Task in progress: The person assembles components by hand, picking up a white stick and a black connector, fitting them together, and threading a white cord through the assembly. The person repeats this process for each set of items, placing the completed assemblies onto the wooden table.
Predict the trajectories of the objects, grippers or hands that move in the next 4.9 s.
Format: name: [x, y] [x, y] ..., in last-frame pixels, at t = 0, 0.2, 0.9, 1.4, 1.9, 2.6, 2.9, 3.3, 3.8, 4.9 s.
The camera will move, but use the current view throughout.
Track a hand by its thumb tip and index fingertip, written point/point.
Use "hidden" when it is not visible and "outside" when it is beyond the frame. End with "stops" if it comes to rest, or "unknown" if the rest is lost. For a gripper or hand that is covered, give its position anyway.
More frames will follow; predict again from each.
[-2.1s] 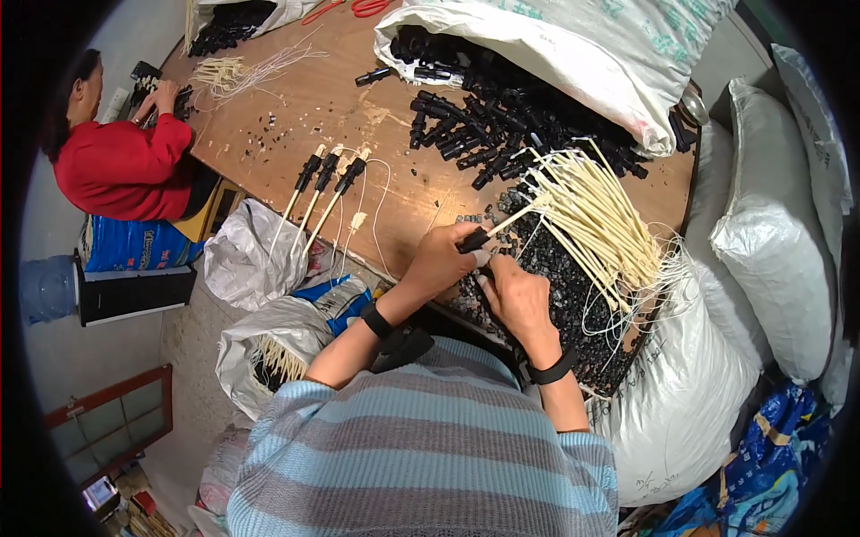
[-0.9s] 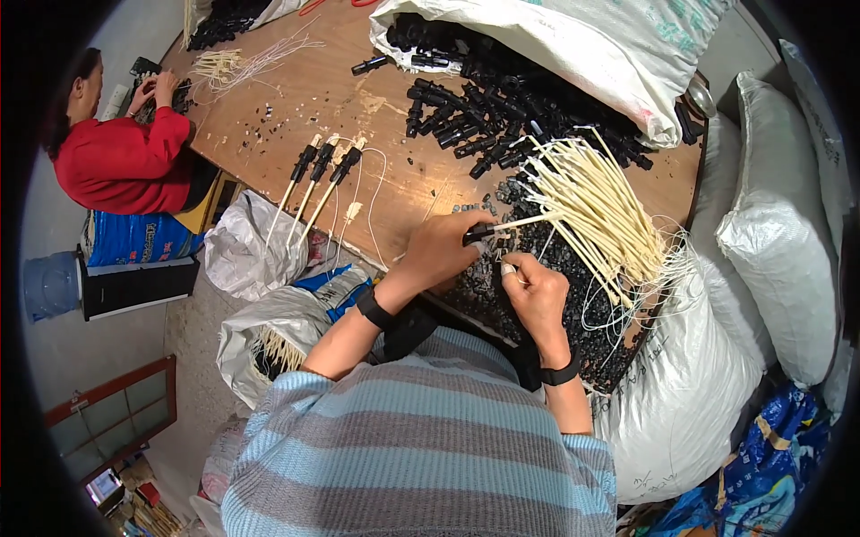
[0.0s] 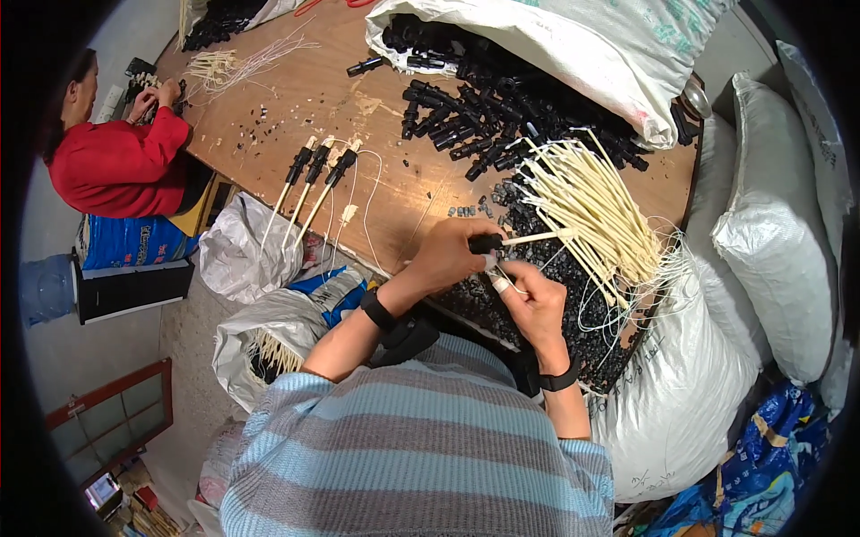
black connector: [484, 243] [481, 248] [488, 257] [489, 262] [473, 261] [495, 282] [493, 271] [490, 256] [484, 261] hidden
white stick with cord: [519, 240] [515, 241] [493, 258] [495, 262] [474, 262] [469, 284] [431, 258] [479, 254] [434, 212] hidden
left hand: [486, 259]/[501, 240] [479, 264]/[489, 246] [465, 261]/[490, 245] [465, 265]/[492, 247] [475, 264]/[489, 235] [448, 212]/[454, 199] [496, 265]/[514, 258] [485, 254]/[496, 243] [485, 242]/[502, 232] [399, 183]/[395, 154]
right hand: [501, 277]/[502, 268] [505, 277]/[505, 266] [508, 271]/[507, 264] [505, 276]/[504, 270] [502, 272]/[505, 265] [513, 274]/[508, 272] [508, 259]/[502, 257] [504, 261]/[506, 254] [507, 272]/[501, 265] [474, 287]/[478, 264]

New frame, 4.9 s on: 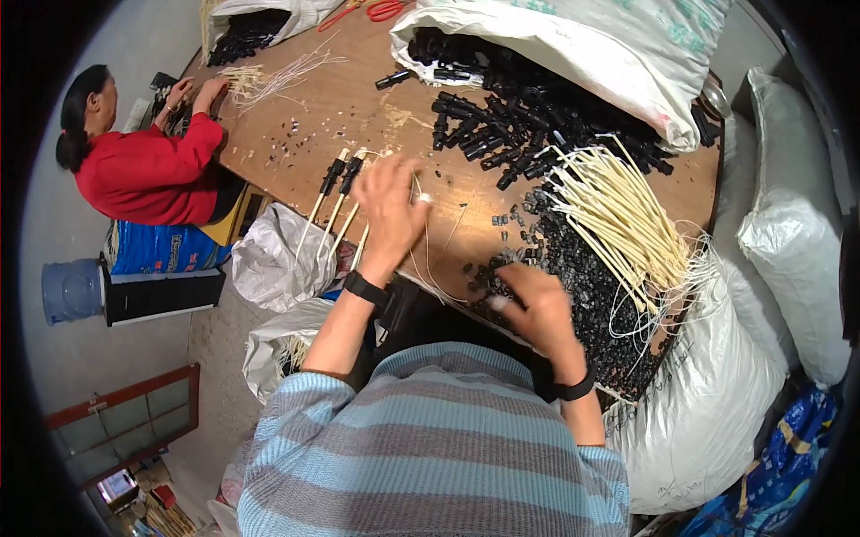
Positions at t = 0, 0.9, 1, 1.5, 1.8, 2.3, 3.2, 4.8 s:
black connector: hidden [487, 211] [500, 242] [461, 214] [495, 241] [509, 255] [509, 263] [525, 274]
white stick with cord: hidden [536, 241] [529, 261] [471, 208] [487, 246] [463, 254] [467, 260] [494, 271]
left hand: [427, 194]/[422, 166] [477, 216]/[496, 200] [486, 239]/[509, 233] [473, 232]/[478, 223] [496, 260]/[504, 242] [492, 264]/[513, 246] [491, 272]/[513, 254] [476, 210]/[486, 200]
right hand: [504, 295]/[507, 272] [561, 274]/[558, 258] [545, 282]/[540, 260] [595, 288]/[591, 302] [516, 280]/[519, 264] [534, 270]/[532, 261] [535, 279]/[531, 268] [543, 269]/[540, 271]

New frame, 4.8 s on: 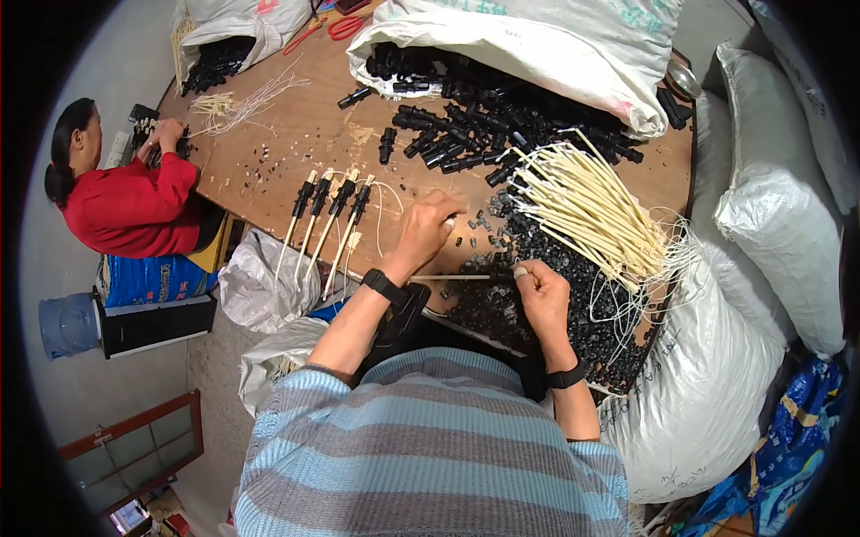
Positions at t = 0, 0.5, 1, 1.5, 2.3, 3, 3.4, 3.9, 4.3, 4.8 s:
black connector: [501, 277] [498, 261] [492, 257] [513, 280] [363, 202] [328, 197] stops
white stick with cord: [470, 277] [453, 263] [451, 268] [492, 277] [337, 226] [316, 236] stops
black connector: hidden hidden hidden hidden hidden hidden [463, 194] [466, 233] [437, 220] [464, 233]
white stick with cord: hidden hidden hidden hidden hidden hidden [523, 224] [513, 255] [439, 217] [460, 236]
left hand: [448, 218]/[457, 207] [502, 260]/[508, 245] [498, 261]/[506, 253] [496, 285]/[519, 266] [364, 209]/[362, 196] [469, 178]/[469, 163] [462, 204]/[463, 183] [476, 237]/[490, 224] [449, 236]/[453, 225] [474, 251]/[476, 240]
right hand: [518, 270]/[516, 272] [506, 267]/[503, 262] [508, 265]/[512, 268] [544, 279]/[536, 265] [505, 249]/[508, 244] [580, 260]/[588, 258] [541, 258]/[540, 241] [545, 273]/[551, 241] [548, 274]/[542, 277] [509, 265]/[508, 249]

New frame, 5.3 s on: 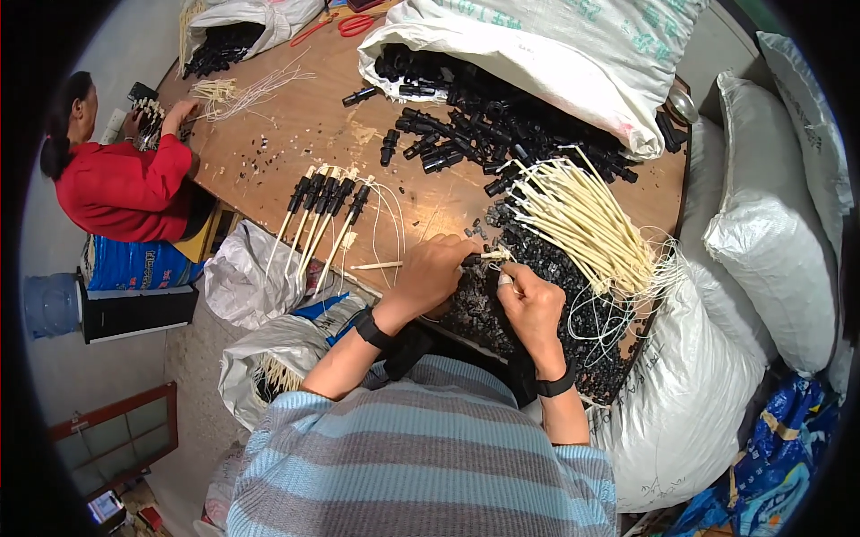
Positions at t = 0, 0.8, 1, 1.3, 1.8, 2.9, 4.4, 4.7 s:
black connector: [472, 258] [479, 278] [482, 283] [486, 290] [492, 268] [496, 283] [350, 199] [350, 199]
white stick with cord: [430, 262] [435, 272] [430, 288] [459, 287] [451, 261] [457, 271] [331, 235] [331, 235]
black connector: hidden hidden hidden hidden hidden hidden [451, 185] [453, 215]
left hand: [452, 267]/[474, 249] [469, 281]/[483, 272] [465, 276]/[472, 268] [449, 243]/[454, 226] [480, 276]/[494, 267] [483, 282]/[505, 265] [438, 198]/[455, 186] [456, 225]/[462, 210]
right hand: [506, 278]/[505, 269] [493, 282]/[494, 275] [490, 289]/[489, 281] [504, 287]/[502, 284] [499, 271]/[502, 268] [531, 283]/[527, 275] [583, 271]/[585, 267] [542, 272]/[539, 253]

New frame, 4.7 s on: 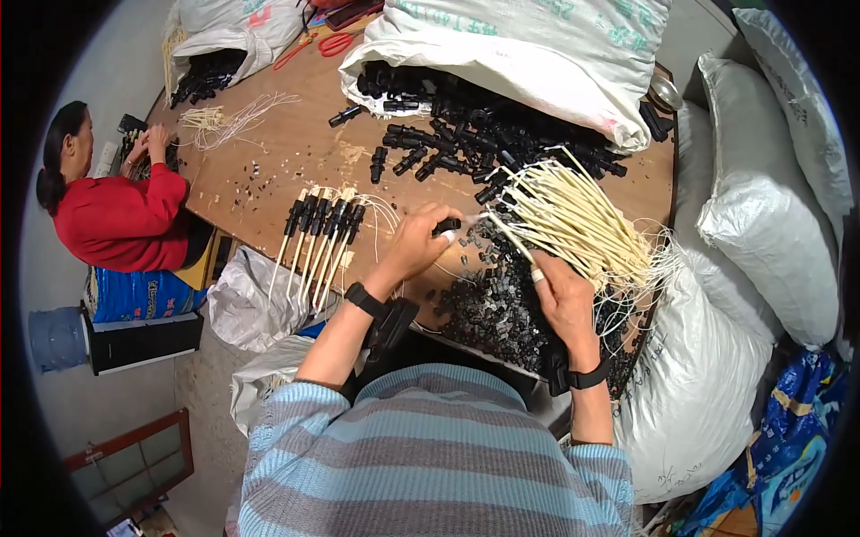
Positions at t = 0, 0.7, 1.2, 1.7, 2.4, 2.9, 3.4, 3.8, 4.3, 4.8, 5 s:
black connector: [446, 226] [456, 262] [453, 252] [451, 243] [473, 268] [479, 281] [477, 283] [487, 296] [488, 288] [488, 280] [489, 280]
white stick with cord: [513, 240] [506, 281] [511, 280] [467, 223] [492, 258] [447, 279] [447, 282] [456, 298] [428, 276] [473, 281] [474, 280]
left hand: [450, 236]/[454, 220] [451, 257]/[481, 255] [486, 291]/[510, 289] [459, 261]/[456, 253] [460, 278]/[478, 259] [461, 287]/[483, 267] [465, 292]/[480, 280] [411, 254]/[418, 237] [496, 280]/[509, 269] [482, 280]/[492, 269] [479, 278]/[488, 269]
right hand: [538, 275]/[534, 257] [535, 291]/[543, 265] [531, 281]/[531, 254] [505, 297]/[508, 274] [499, 291]/[498, 281] [498, 287]/[498, 279] [489, 292]/[488, 282] [504, 292]/[502, 291] [506, 279]/[501, 276] [499, 285]/[500, 274] [498, 286]/[500, 278]

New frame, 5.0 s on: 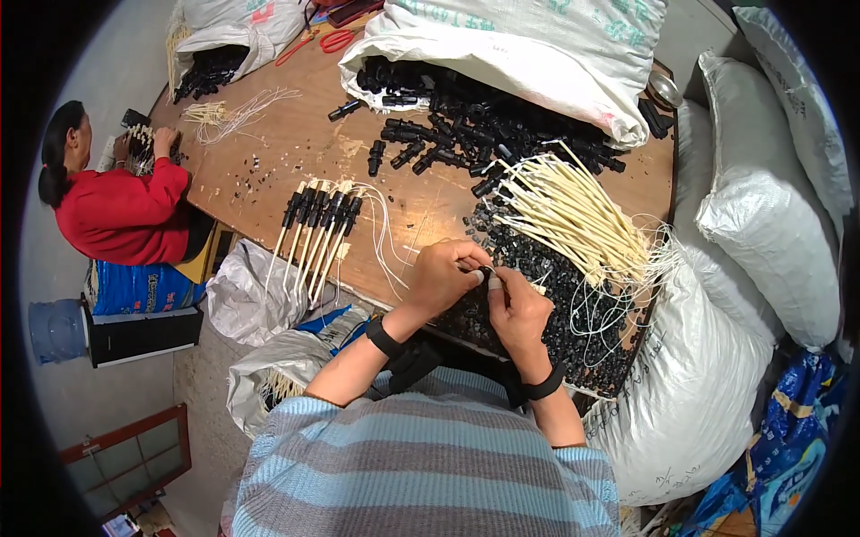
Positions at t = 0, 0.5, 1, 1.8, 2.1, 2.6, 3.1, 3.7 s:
black connector: [485, 273] [489, 278] [480, 277] [324, 208] stops
white stick with cord: [470, 273] [468, 275] [447, 276] [311, 245] stops
black connector: hidden hidden hidden [460, 178] [467, 194] [450, 204] [507, 272] [464, 253]
white stick with cord: hidden hidden hidden [531, 236] [531, 236] [514, 241] [499, 242] [481, 243]
left hand: [476, 271]/[485, 262] [480, 277]/[505, 251] [466, 280]/[479, 268] [440, 174]/[456, 161] [448, 195]/[471, 187] [445, 208]/[460, 196] [482, 285]/[494, 272] [462, 264]/[472, 245]
right hand: [495, 279]/[496, 271] [506, 288]/[501, 275] [479, 286]/[497, 289] [578, 268]/[580, 263] [571, 267]/[574, 263] [543, 282]/[545, 274] [509, 284]/[510, 269] [490, 279]/[494, 273]

